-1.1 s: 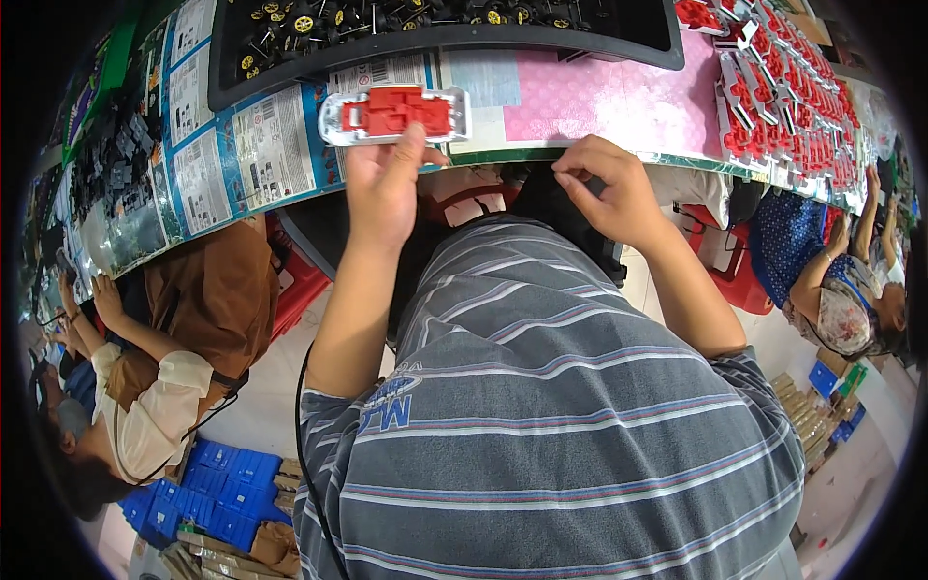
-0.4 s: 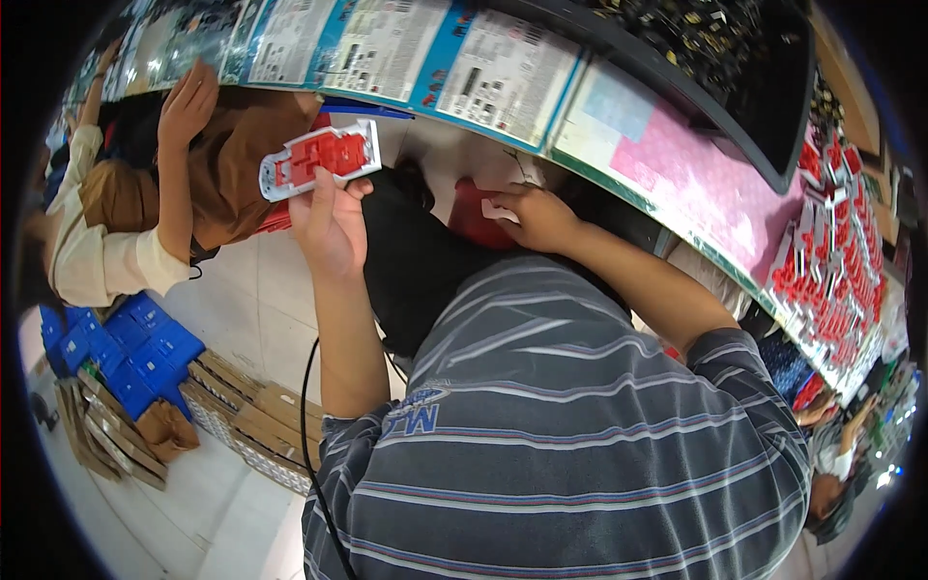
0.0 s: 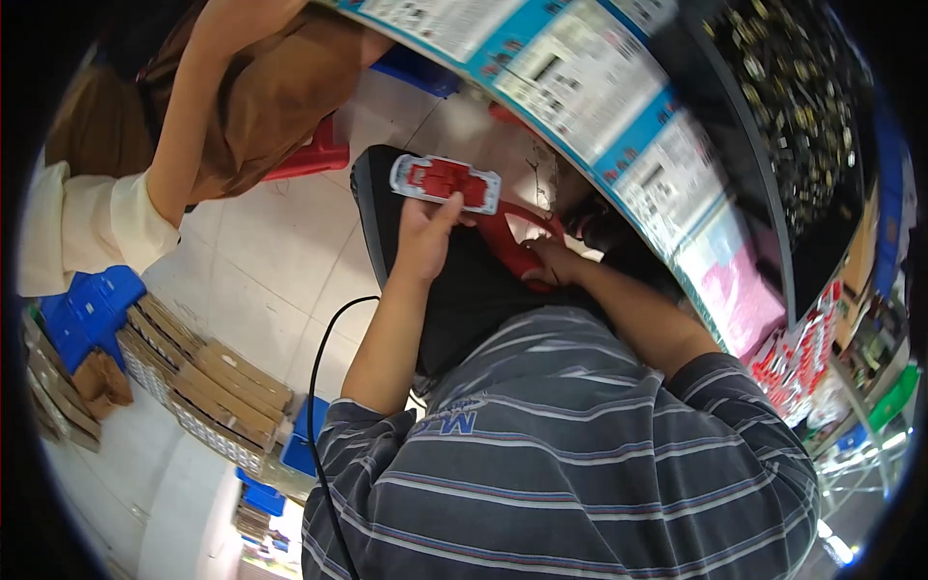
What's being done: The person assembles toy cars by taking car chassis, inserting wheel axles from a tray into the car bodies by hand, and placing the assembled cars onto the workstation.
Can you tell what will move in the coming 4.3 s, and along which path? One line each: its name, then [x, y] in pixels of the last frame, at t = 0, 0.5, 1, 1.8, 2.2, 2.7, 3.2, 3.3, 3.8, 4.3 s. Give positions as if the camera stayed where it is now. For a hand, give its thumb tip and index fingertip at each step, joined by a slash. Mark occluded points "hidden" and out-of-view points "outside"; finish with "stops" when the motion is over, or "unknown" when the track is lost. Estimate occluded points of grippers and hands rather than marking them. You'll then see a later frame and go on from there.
white and red toy car body: [445, 183] [428, 205] [419, 253] [426, 214] [424, 213] [447, 200] [520, 242] [531, 246] [663, 259] [710, 293]
axle with black wheels: hidden hidden hidden [487, 195] [500, 267] hidden hidden hidden hidden hidden
left hand: [456, 195]/[454, 174] [453, 220]/[447, 199] [436, 271]/[424, 235] [441, 228]/[432, 206] [435, 225]/[426, 209] [447, 216]/[443, 185] [519, 262]/[522, 218] [528, 268]/[536, 224] [660, 292]/[676, 233] [698, 321]/[710, 274]
right hand: [524, 283]/[521, 247] [509, 151]/[513, 146] [455, 124]/[450, 99] [489, 203]/[493, 208] [509, 279]/[497, 267] [504, 244]/[496, 232] [520, 235]/[515, 232] [539, 251]/[532, 241] [675, 333]/[686, 327] [674, 343]/[749, 303]

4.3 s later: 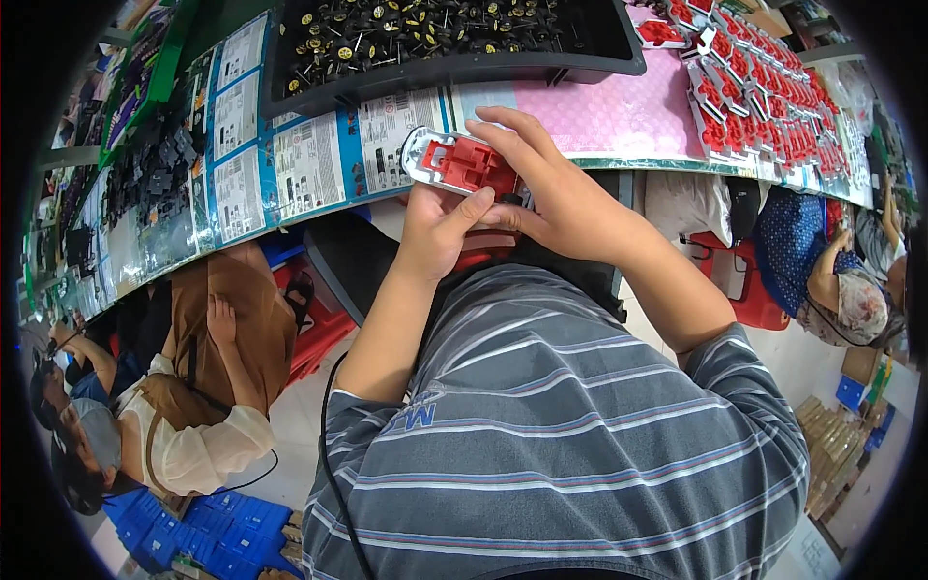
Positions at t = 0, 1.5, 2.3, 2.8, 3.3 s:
white and red toy car body: [461, 164] [464, 156] [497, 156] [464, 169] [477, 160]
axle with black wheels: hidden [510, 162] [466, 149] [426, 156] [439, 146]
left hand: [487, 187]/[478, 150] [489, 180]/[478, 144] [522, 198]/[512, 158] [483, 191]/[473, 157] [497, 182]/[484, 145]
right hand: [495, 222]/[473, 129] [511, 195]/[520, 130] [494, 153]/[501, 96] [651, 13]/[657, 8] [627, 8]/[631, 5]

